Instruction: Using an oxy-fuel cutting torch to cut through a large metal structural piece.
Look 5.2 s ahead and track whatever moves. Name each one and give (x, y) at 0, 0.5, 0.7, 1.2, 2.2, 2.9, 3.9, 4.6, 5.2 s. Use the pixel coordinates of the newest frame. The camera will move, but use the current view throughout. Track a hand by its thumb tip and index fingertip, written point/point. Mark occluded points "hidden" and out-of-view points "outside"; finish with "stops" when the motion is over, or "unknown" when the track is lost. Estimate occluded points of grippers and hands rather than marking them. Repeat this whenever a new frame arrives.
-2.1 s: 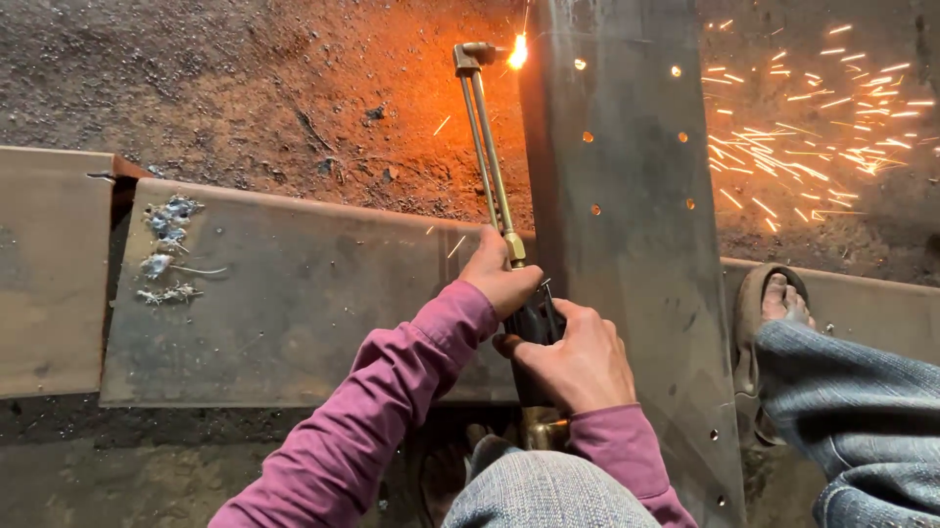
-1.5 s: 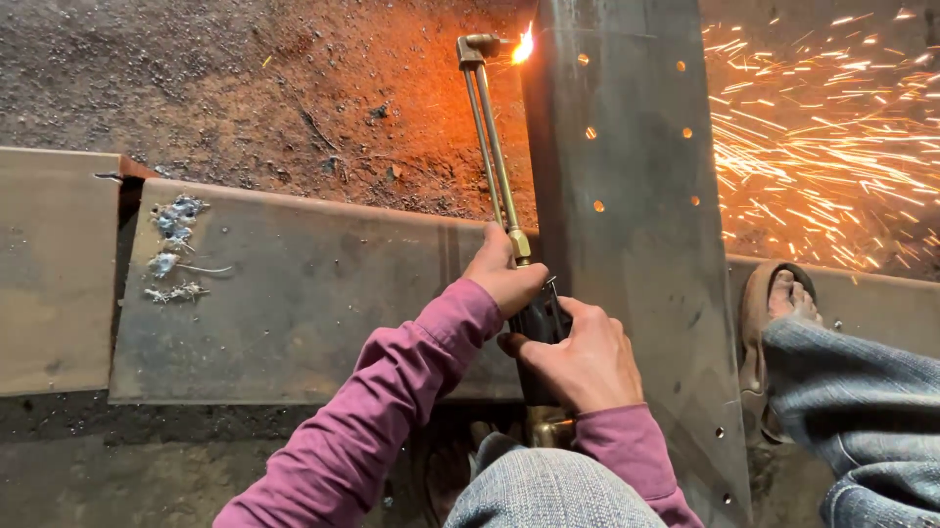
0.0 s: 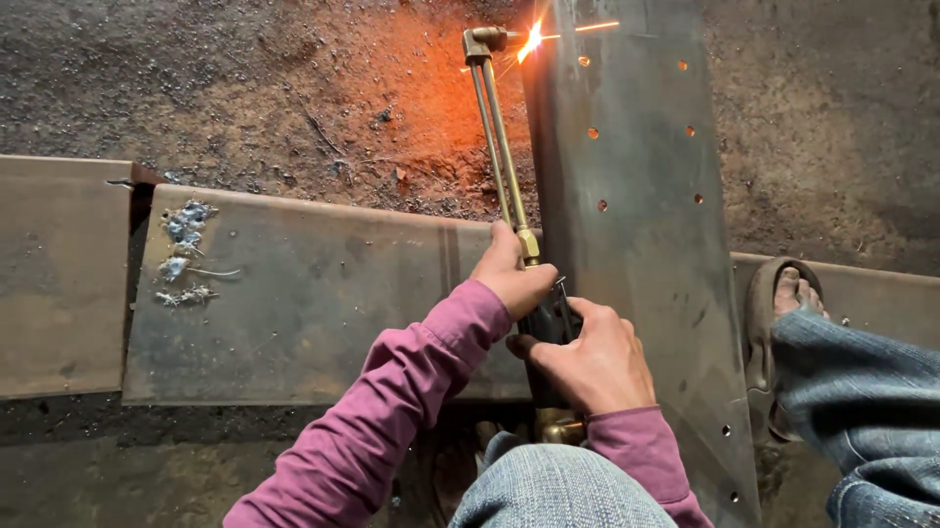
brass oxy-fuel cutting torch with hoses: (527, 245) (528, 246) (527, 246) (531, 248) (534, 246) (537, 246) (586, 119) (631, 101) (698, 113)
left hand: (549, 267)/(518, 242) (550, 269)/(524, 240) (550, 267)/(525, 238) (552, 270)/(519, 245) (553, 268)/(517, 247) (553, 272)/(519, 244) (612, 145)/(546, 92) (650, 123)/(591, 72) (758, 111)/(707, 85)
right hand: (517, 343)/(548, 320) (519, 347)/(549, 325) (518, 345)/(552, 322) (522, 347)/(551, 328) (525, 348)/(553, 325) (523, 350)/(559, 329) (619, 211)/(585, 203) (644, 239)/(628, 212) (681, 244)/(653, 222)

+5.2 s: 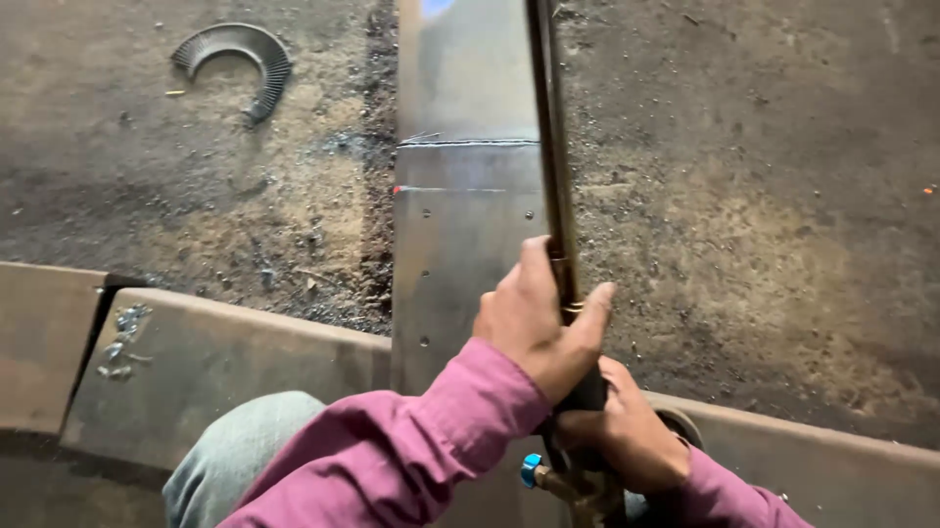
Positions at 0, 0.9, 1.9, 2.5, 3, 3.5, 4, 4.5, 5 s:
brass oxy-fuel cutting torch with hoses: (566, 279) (644, 323) (581, 258) (587, 252) (588, 280) (583, 311) (582, 323) (543, 337) (542, 340)
left hand: (608, 289)/(559, 254) (656, 322)/(639, 306) (593, 248)/(584, 238) (604, 232)/(592, 220) (606, 275)/(584, 259) (598, 313)/(584, 297) (598, 326)/(590, 312) (589, 336)/(572, 328) (580, 327)/(563, 307)
right hand: (560, 428)/(543, 393) (633, 478)/(577, 404) outside outside/(556, 518) unknown

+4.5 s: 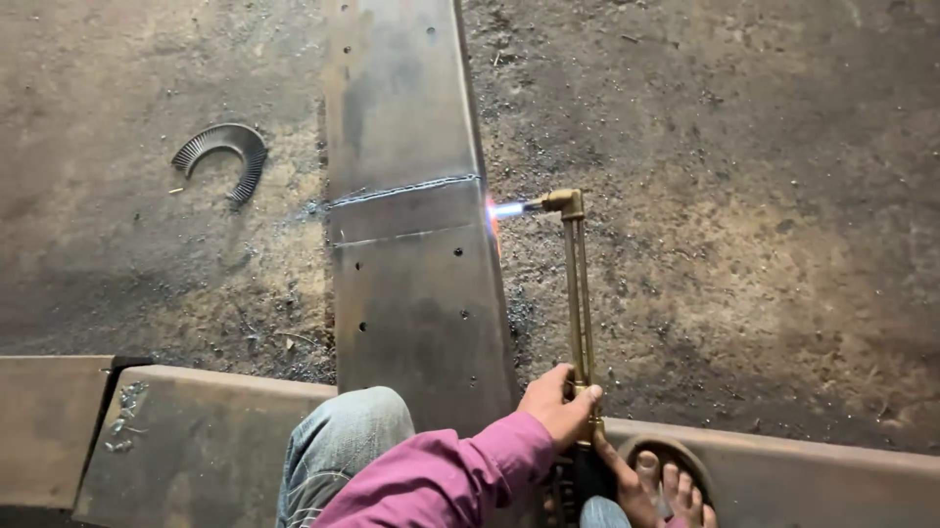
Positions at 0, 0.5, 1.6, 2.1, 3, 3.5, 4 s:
brass oxy-fuel cutting torch with hoses: (585, 390) (572, 396) (558, 404) (558, 401) (562, 396) (568, 391) (556, 394)
left hand: (598, 390)/(586, 381) (589, 381)/(575, 360) (585, 386)/(571, 377) (583, 385)/(568, 376) (581, 386)/(563, 375) stops
right hand: (645, 471)/(620, 442) (592, 448)/(559, 447) (576, 460)/(553, 450) (572, 459)/(550, 444) (571, 439)/(543, 434) unknown

